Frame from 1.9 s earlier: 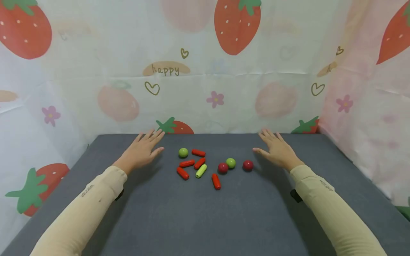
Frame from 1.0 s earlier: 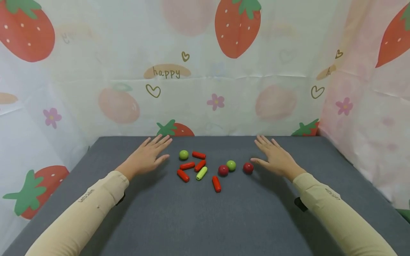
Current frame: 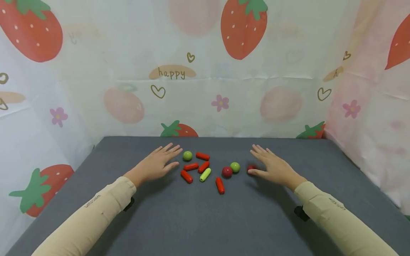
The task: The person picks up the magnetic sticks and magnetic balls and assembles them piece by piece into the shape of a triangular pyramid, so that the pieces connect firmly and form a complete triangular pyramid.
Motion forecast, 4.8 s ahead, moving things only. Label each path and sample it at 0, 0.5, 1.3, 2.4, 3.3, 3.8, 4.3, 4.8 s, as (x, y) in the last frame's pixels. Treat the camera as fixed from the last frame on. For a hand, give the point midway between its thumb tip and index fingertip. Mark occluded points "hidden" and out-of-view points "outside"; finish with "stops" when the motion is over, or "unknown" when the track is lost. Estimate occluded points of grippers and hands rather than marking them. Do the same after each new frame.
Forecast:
left hand: (180, 155) (183, 158) (184, 157) (188, 162) (188, 164) (187, 164) (186, 163) (187, 160)

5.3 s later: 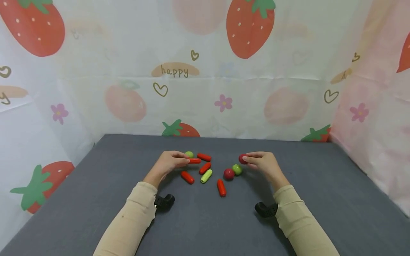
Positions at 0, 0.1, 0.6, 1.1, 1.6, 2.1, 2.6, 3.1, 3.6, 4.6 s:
red magnetic ball: (243, 159) (241, 157) (235, 156) (230, 157) (227, 158) (225, 158) stops
red magnetic stick: (194, 161) (194, 161) (195, 156) (197, 155) (199, 155) (204, 157) (207, 157) (209, 158) stops
left hand: (189, 157) (189, 156) (189, 152) (191, 152) (193, 152) (198, 153) (200, 153) (202, 154) (202, 154) (197, 149)
right hand: (239, 154) (237, 153) (232, 152) (228, 152) (225, 154) (223, 155) stops

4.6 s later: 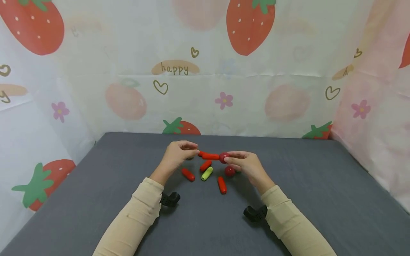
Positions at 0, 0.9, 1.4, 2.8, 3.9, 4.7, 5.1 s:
left hand: (197, 147) (187, 142) (191, 148) (184, 151) (188, 154) (191, 154) (191, 154)

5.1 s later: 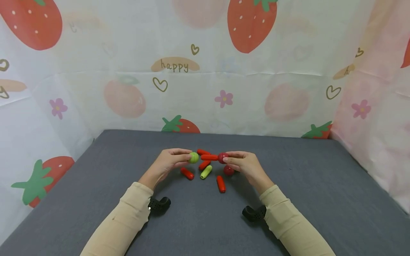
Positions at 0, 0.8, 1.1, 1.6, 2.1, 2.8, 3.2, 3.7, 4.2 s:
red magnetic ball: (223, 158) (223, 159) (222, 159) (221, 164) (222, 172) (226, 177) stops
red magnetic stick: (209, 158) (209, 159) (208, 158) (208, 160) (210, 166) (213, 170) stops
green magnetic ball: (193, 157) (196, 159) (195, 158) (195, 155) (197, 160) (202, 163) (202, 163) (203, 161) (204, 160)
left hand: (190, 153) (193, 154) (192, 152) (193, 151) (194, 154) (198, 156) (196, 156) (186, 157) (186, 162)
right hand: (220, 154) (220, 155) (219, 156) (216, 159) (212, 164) stops

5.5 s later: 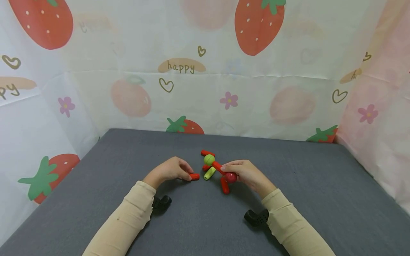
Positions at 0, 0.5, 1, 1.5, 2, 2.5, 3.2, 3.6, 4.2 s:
red magnetic ball: (231, 177) (232, 176) (232, 175) (232, 175) (231, 177) (232, 183) (232, 188) (233, 186) (236, 187)
red magnetic stick: (219, 168) (220, 167) (221, 165) (220, 165) (220, 166) (221, 171) (223, 176) (225, 174) (228, 175)
green magnetic ball: (209, 160) (211, 159) (213, 156) (212, 157) (212, 158) (214, 161) (216, 164) (217, 162) (220, 163)
red magnetic stick: (193, 176) (193, 171) (198, 167) (202, 166) (202, 166) (203, 169) (205, 172) (206, 170) (210, 170)
left hand: (191, 173) (192, 169) (197, 164) (199, 164) (200, 163) (201, 165) (202, 168) (203, 167) (206, 167)

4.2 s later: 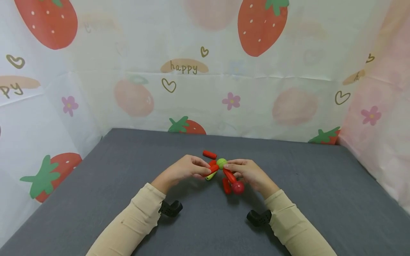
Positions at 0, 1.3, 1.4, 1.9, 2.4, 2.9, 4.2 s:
red magnetic ball: (238, 188) (252, 179) (254, 178) (255, 177) (256, 177) (254, 178) (249, 182)
red magnetic stick: (230, 176) (244, 167) (245, 166) (246, 165) (247, 165) (245, 166) (239, 171)
green magnetic ball: (222, 164) (236, 154) (237, 153) (239, 153) (239, 152) (237, 154) (231, 159)
red magnetic stick: (212, 170) (225, 160) (226, 160) (227, 159) (228, 159) (226, 160) (220, 167)
red magnetic ball: hidden (235, 172) (235, 172) (235, 172) (232, 173) (215, 167) (203, 175)
left hand: (208, 167) (221, 161) (224, 163) (232, 166) (230, 168) (213, 162) (200, 171)
right hand: (221, 162) (234, 153) (235, 153) (236, 152) (236, 151) (235, 154) (230, 157)

